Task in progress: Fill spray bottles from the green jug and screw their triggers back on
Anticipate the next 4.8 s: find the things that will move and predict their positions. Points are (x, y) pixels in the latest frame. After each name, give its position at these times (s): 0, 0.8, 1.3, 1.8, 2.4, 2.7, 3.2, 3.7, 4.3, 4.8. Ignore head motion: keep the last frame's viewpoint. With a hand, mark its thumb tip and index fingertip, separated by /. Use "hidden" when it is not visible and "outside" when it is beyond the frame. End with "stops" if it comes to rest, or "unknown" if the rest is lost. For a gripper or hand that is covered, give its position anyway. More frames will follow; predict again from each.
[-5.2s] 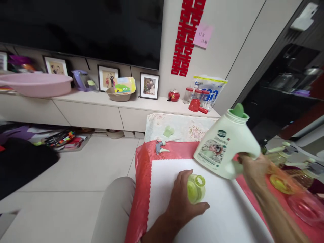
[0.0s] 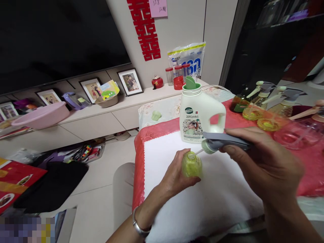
left hand: (199, 181)/(192, 150) (194, 160)/(192, 152) (195, 160)/(191, 148) (193, 159)/(190, 150) (187, 157)/(187, 153) (188, 156)/(187, 152) (189, 158)/(189, 152) (187, 160)/(189, 153) (189, 159)/(190, 152) (188, 158)/(190, 150)

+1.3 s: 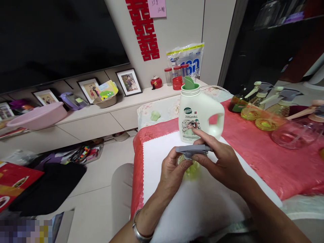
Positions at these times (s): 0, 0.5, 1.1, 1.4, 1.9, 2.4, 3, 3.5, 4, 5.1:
grey spray trigger with tube: (192, 151) (193, 151) (193, 154) (191, 154) (188, 154) (186, 154) (185, 151) (187, 151) (188, 151) (190, 150)
left hand: (194, 160)/(190, 148) (192, 160)/(189, 150) (186, 158)/(186, 153) (187, 157)/(186, 152) (189, 158)/(188, 152) (186, 160)/(188, 153) (188, 160)/(189, 152) (187, 158)/(189, 150) (187, 159)/(186, 152) (189, 162)/(186, 153)
right hand: (195, 153)/(194, 132) (199, 153)/(195, 154) (191, 158)/(186, 151) (189, 158)/(188, 154) (184, 164)/(193, 156) (189, 163)/(193, 158) (191, 160)/(192, 157) (189, 162)/(186, 151) (186, 165)/(188, 153) (190, 161)/(192, 158)

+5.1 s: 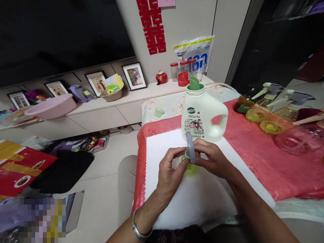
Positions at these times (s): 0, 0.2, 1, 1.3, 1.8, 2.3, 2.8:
left hand: (188, 160)/(187, 151) (187, 160)/(188, 153) (191, 165)/(188, 153) (198, 160)/(189, 153) (197, 163)/(191, 149) (193, 163)/(187, 143) (193, 160)/(186, 143)
right hand: (190, 159)/(192, 156) (187, 161)/(192, 155) (188, 163)/(186, 154) (191, 167)/(184, 153) (192, 173)/(184, 158) stops

